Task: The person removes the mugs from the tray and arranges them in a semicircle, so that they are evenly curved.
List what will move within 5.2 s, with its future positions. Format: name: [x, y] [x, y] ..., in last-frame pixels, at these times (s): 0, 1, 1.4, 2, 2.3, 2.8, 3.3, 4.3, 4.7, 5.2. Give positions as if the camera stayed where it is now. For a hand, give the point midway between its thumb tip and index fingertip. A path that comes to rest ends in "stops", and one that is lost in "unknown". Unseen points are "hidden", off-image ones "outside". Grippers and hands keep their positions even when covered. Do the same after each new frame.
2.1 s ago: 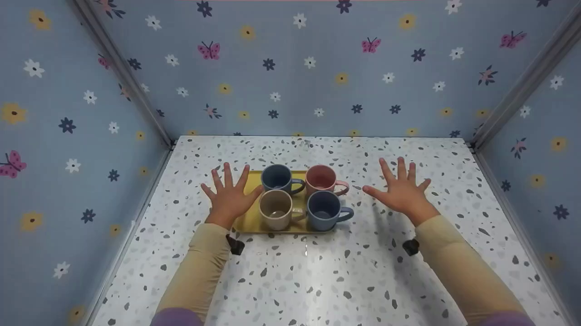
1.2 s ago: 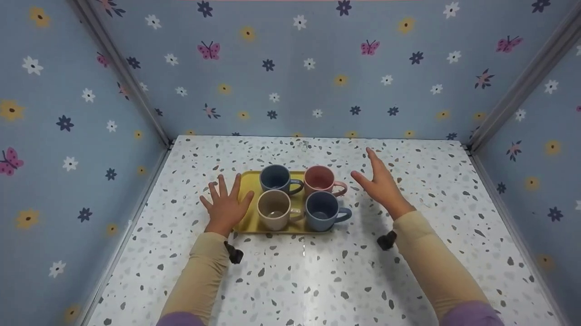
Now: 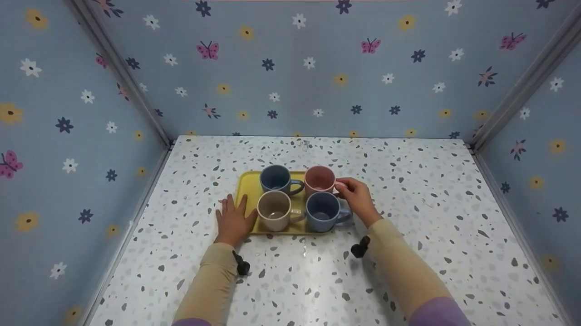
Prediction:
pink mug: [320, 180] [347, 175] [362, 177] [381, 176] [388, 176] stops
right hand: [328, 179] [356, 169] [372, 169] [393, 169] [399, 168] [402, 166] [409, 158] [351, 174] [338, 191] [333, 203]

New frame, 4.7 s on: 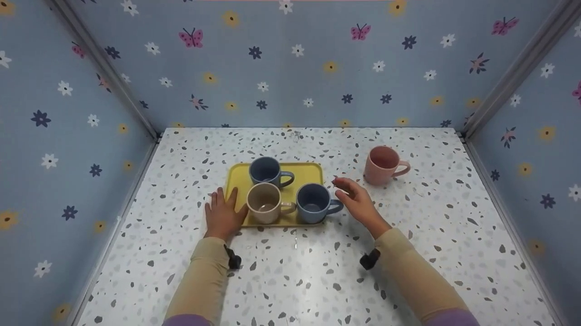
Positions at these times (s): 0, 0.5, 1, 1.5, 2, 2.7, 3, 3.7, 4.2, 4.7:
blue mug: [312, 203] [312, 203] [313, 203] [325, 194] [350, 191] [382, 190] [392, 192] [404, 189] [407, 186] [407, 184]
right hand: [329, 182] [323, 194] [324, 197] [337, 189] [361, 186] [393, 186] [403, 187] [414, 186] [417, 182] [418, 180]

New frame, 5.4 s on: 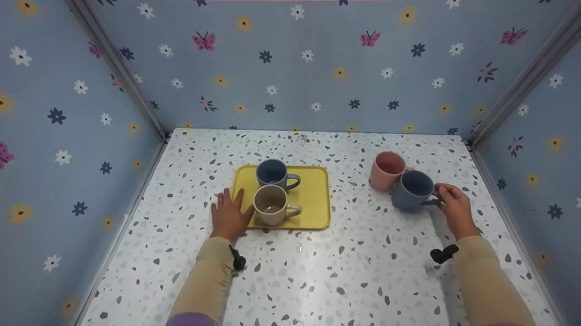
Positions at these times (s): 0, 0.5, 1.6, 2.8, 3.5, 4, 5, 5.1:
beige mug: [271, 205] [271, 205] [271, 205] [271, 204] [276, 203] [298, 199] [358, 195] [365, 196]
right hand: [429, 182] [426, 160] [328, 166] [283, 201] [291, 200] [314, 197] [372, 195] [380, 197]

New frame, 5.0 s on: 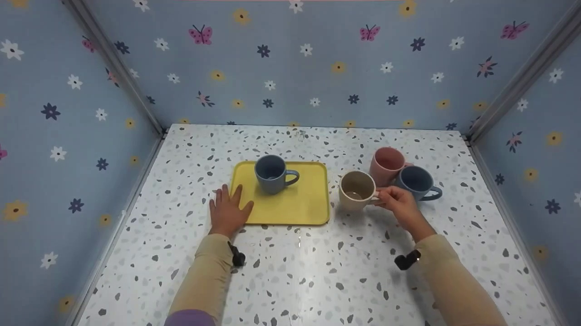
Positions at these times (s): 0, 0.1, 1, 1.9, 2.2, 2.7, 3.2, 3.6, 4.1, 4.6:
beige mug: [357, 191] [365, 192] [395, 206] [404, 209] stops
right hand: [371, 191] [379, 193] [410, 208] [420, 211] [422, 207] [428, 178] [384, 152] [345, 151] [311, 158] [287, 166]

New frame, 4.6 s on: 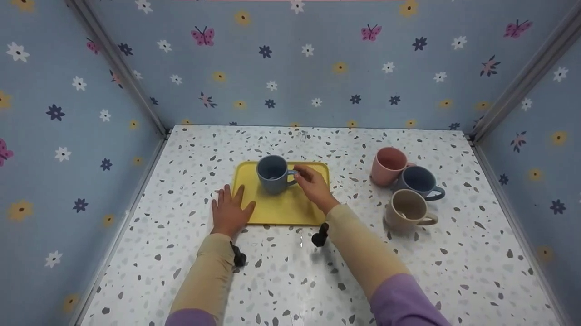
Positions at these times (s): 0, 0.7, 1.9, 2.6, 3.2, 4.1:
blue mug: [272, 174] [274, 174] [325, 160] [342, 161] [349, 165] [357, 167]
right hand: [289, 166] [288, 172] [335, 164] [352, 167] [360, 171] [367, 173]

